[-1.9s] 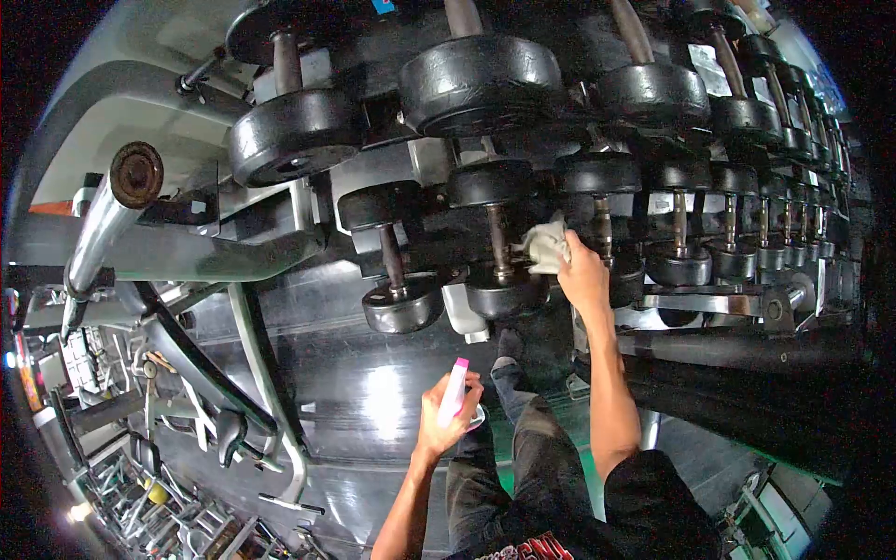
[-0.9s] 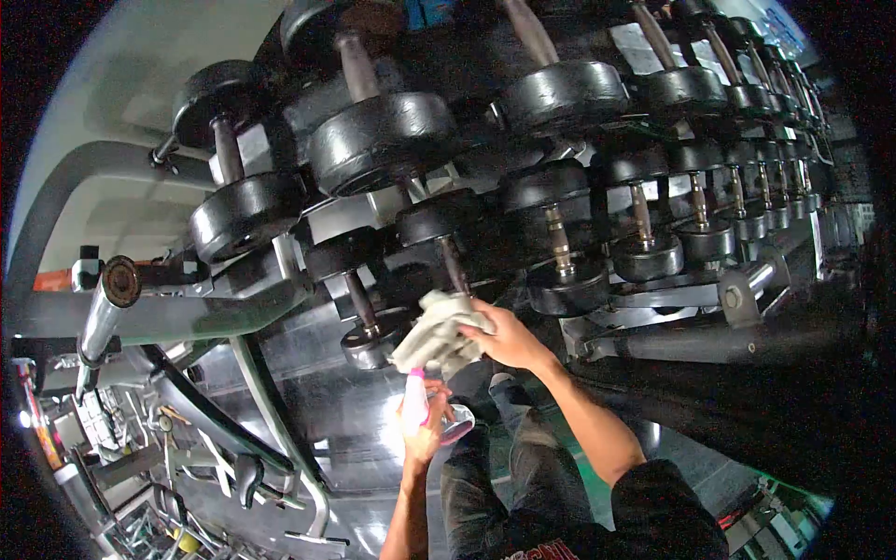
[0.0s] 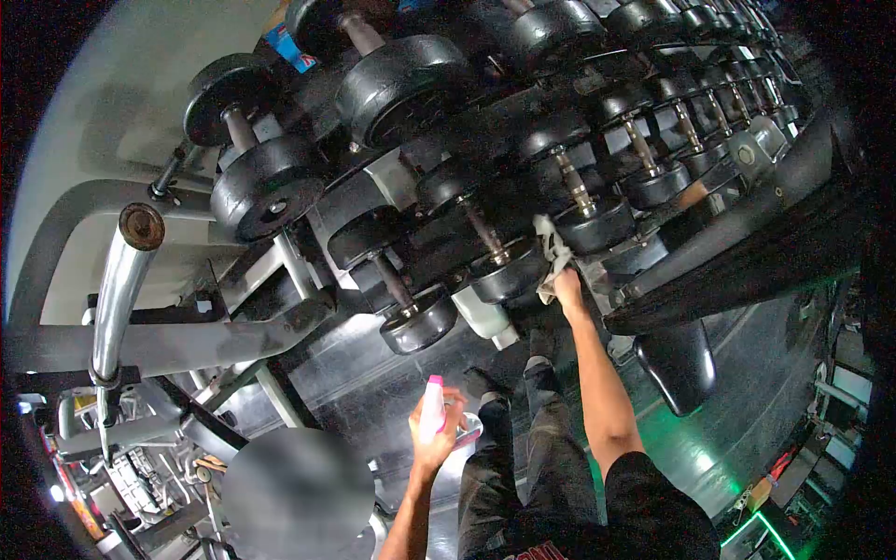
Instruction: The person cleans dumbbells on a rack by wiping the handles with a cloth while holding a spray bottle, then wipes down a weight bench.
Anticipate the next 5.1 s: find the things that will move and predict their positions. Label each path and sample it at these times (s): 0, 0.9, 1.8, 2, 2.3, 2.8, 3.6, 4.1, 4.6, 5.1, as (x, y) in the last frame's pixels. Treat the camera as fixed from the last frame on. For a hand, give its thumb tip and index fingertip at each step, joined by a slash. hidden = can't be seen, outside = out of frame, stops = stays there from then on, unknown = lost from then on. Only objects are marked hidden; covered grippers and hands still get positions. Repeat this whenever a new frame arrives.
spray bottle with pink and white nozzle: (441, 417) (458, 420) (475, 413) (481, 413) (473, 425) (457, 425) (454, 449) (425, 486) outside outside
beige cleaning cloth: (553, 258) (524, 268) (480, 308) (511, 276) (516, 302) (537, 309) (519, 306) (565, 300) (623, 441) (705, 476)
left hand: (459, 400)/(457, 392) (474, 402)/(471, 394) (488, 392)/(487, 388) (496, 392)/(494, 387) (491, 405)/(489, 402) (469, 409)/(472, 403) (473, 434)/(473, 430) (439, 469)/(438, 461) outside outside
right hand: (554, 259)/(548, 266) (531, 276)/(538, 256) (490, 313)/(475, 299) (523, 290)/(508, 276) (530, 281)/(520, 279) (551, 299)/(534, 296) (528, 286)/(519, 284) (583, 301)/(562, 285) (642, 455)/(629, 430) (728, 482)/(715, 452)

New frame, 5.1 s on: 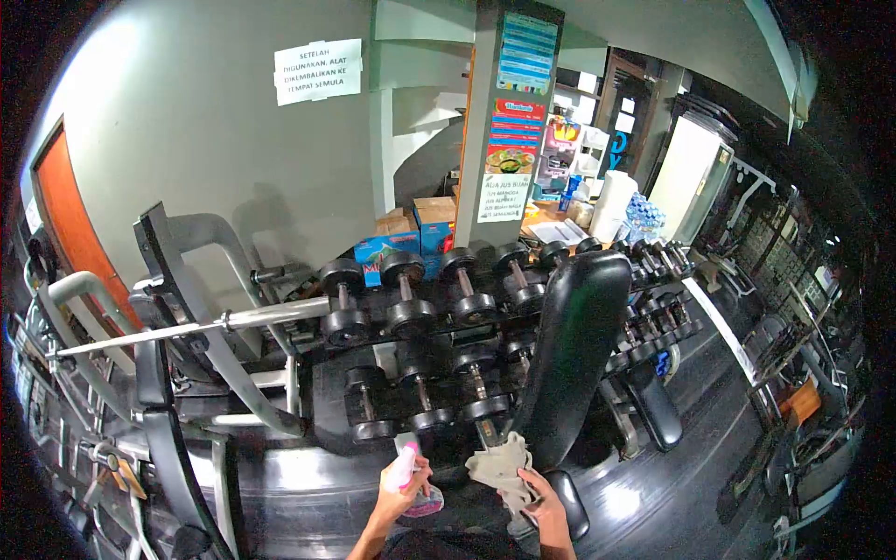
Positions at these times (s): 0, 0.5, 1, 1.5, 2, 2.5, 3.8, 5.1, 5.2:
spray bottle with pink and white nozzle: (410, 482) (439, 467) (394, 415) (372, 367) (409, 290) (420, 262) (427, 266) stops
beige cleaning cloth: (503, 468) (515, 463) (480, 413) (451, 381) (457, 292) (450, 234) (481, 256) (464, 241) (470, 246)
left hand: (426, 466)/(424, 460) (456, 455)/(453, 451) (414, 408)/(414, 403) (390, 364)/(391, 360) (424, 287)/(424, 281) (431, 257)/(430, 255) (439, 265)/(436, 260) stops
right hand: (517, 468)/(509, 460) (529, 459)/(521, 456) (500, 404)/(482, 399) (471, 376)/(455, 371) (468, 285)/(458, 286) (458, 242)/(460, 236) (482, 257)/(483, 258) (471, 246)/(471, 237) (477, 246)/(479, 243)

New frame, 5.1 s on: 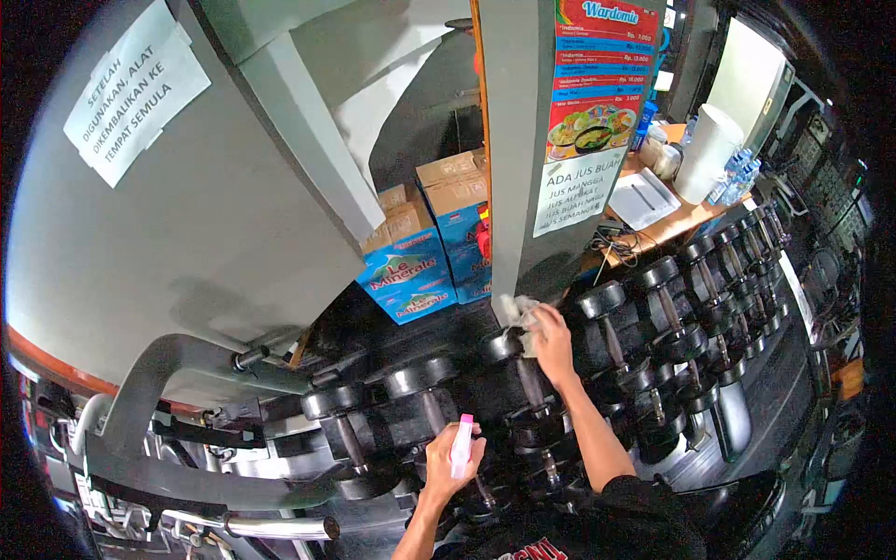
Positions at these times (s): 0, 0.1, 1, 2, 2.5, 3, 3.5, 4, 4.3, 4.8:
spray bottle with pink and white nozzle: (462, 448) (464, 449) (462, 447) (442, 461) (442, 458) (441, 454) (446, 464) (438, 479) (432, 494) (423, 516)
beige cleaning cloth: (521, 315) (532, 315) (524, 307) (510, 320) (492, 325) (476, 331) (484, 334) (560, 357) (546, 355) (488, 384)
left hand: (481, 437)/(476, 425) (483, 438)/(478, 426) (481, 434)/(479, 427) (462, 446)/(458, 436) (460, 443)/(457, 438) (458, 438)/(456, 434) (463, 447)/(462, 444) (455, 462)/(453, 458) (450, 477)/(448, 473) (445, 501)/(443, 496)
right hand: (534, 325)/(533, 305) (544, 317)/(547, 303) (526, 303)/(540, 298) (507, 325)/(517, 316) (496, 325)/(500, 316) (489, 325)/(488, 322) (498, 332)/(495, 320) (569, 348)/(559, 347) (549, 346)/(540, 340) (499, 367)/(491, 367)

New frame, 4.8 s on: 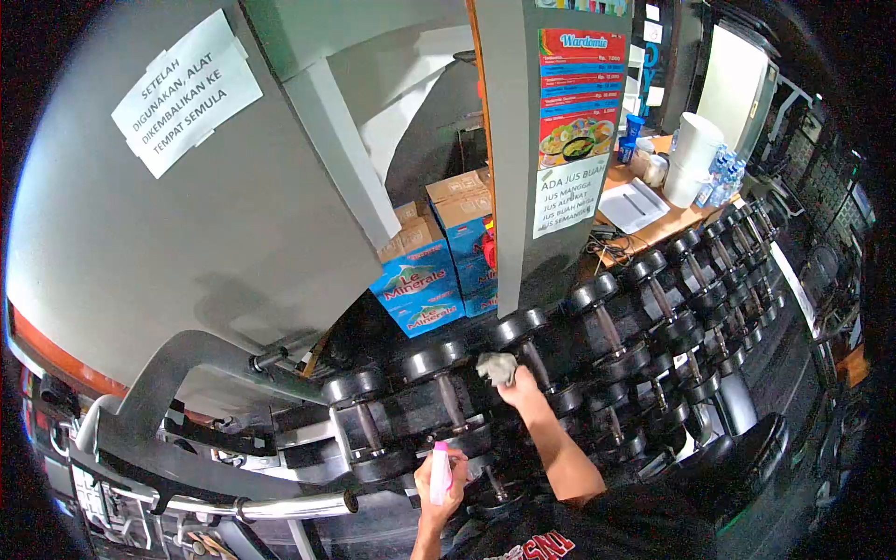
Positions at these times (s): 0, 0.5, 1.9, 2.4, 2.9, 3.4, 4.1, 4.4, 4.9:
spray bottle with pink and white nozzle: (442, 473) (455, 461) (467, 452) (457, 463) (445, 470) (442, 471) (448, 505) (456, 511) (453, 503)
beige cleaning cloth: (497, 368) (606, 300) (529, 373) (506, 396) (584, 367) (544, 395) (576, 411) (552, 399) (575, 373)
left hand: (463, 457)/(461, 452) (476, 449)/(474, 444) (486, 444)/(484, 438) (474, 451)/(471, 447) (463, 459)/(461, 454) (460, 458)/(457, 452) (470, 499)/(468, 494) (478, 506)/(476, 500) (476, 492)/(473, 487)
right hand: (507, 353)/(499, 352) (618, 307)/(607, 291) (555, 384)/(541, 373) (513, 405)/(514, 401) (577, 355)/(576, 346) (537, 385)/(540, 382) (601, 410)/(580, 395) (558, 420)/(563, 398) (583, 375)/(586, 376)

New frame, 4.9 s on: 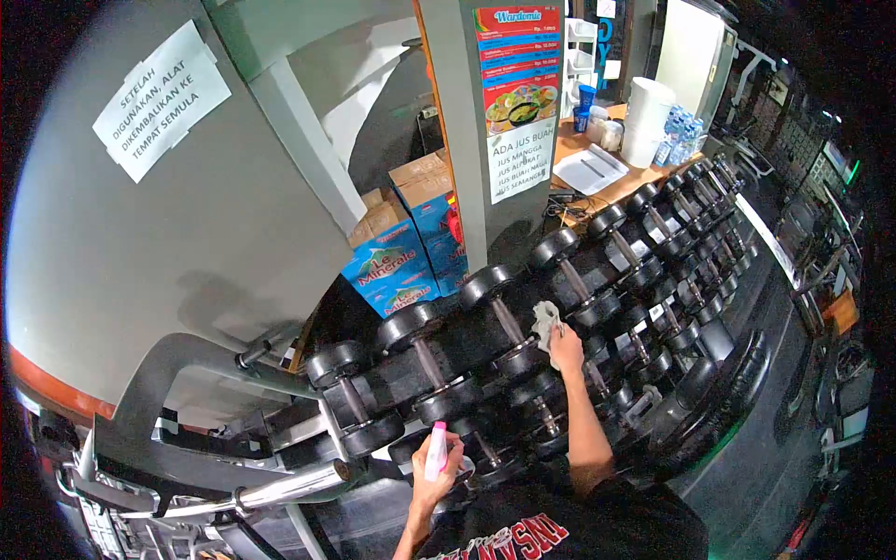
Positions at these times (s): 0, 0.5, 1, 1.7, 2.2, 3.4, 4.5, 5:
spray bottle with pink and white nozzle: (440, 455) (452, 444) (454, 441) (442, 445) (446, 416) (454, 393) (453, 422) (439, 398)
beige cleaning cloth: (546, 323) (548, 324) (501, 359) (483, 364) (560, 317) (546, 326) (553, 330) (488, 369)
left hand: (460, 441)/(457, 437) (471, 436)/(469, 431) (477, 433)/(473, 427) (465, 437)/(462, 431) (469, 407)/(468, 401) (472, 382)/(471, 378) (471, 408)/(471, 406) (456, 381)/(456, 380)
right hand: (554, 324)/(558, 326) (552, 333)/(558, 327) (493, 376)/(490, 365) (499, 375)/(486, 367) (567, 321)/(570, 311) (552, 330)/(559, 321) (557, 331)/(559, 327) (486, 384)/(482, 375)

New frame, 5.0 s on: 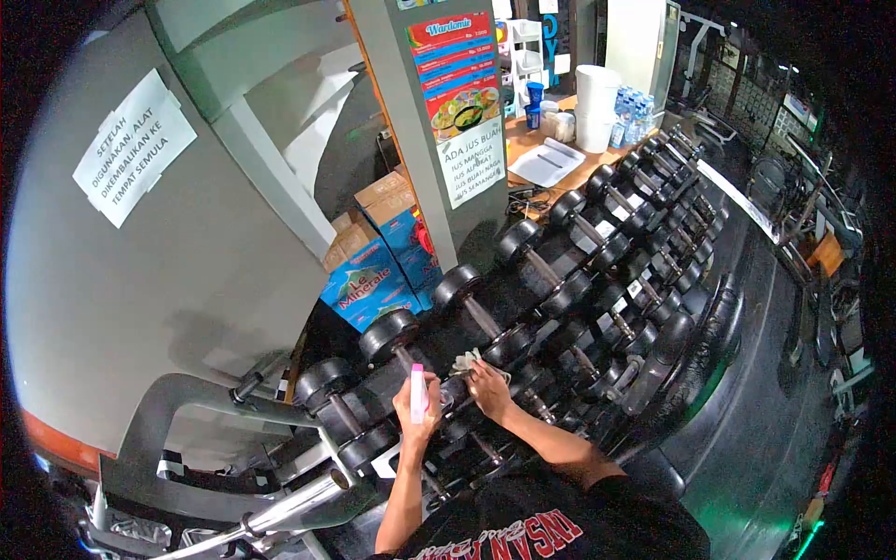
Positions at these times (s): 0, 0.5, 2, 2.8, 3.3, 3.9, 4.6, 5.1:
spray bottle with pink and white nozzle: (420, 395) (415, 399) (426, 406) (417, 461) (453, 508) (492, 459) (501, 458) (494, 454)
beige cleaning cloth: (470, 365) (526, 417) (535, 354) (485, 427) (512, 496) (531, 409) (547, 365) hidden
left hand: (434, 376)/(433, 375) (433, 385)/(429, 379) (444, 393)/(435, 385) (434, 451)/(420, 445) (474, 508)/(461, 495) (503, 452)/(500, 451) (513, 451)/(511, 449) (508, 448)/(507, 444)
right hand: (471, 381)/(466, 373) (526, 411)/(529, 408) (528, 349)/(530, 340) (493, 425)/(486, 411) (526, 489)/(514, 487) (532, 414)/(537, 404) (534, 345)/(536, 350) (490, 398)/(486, 393)

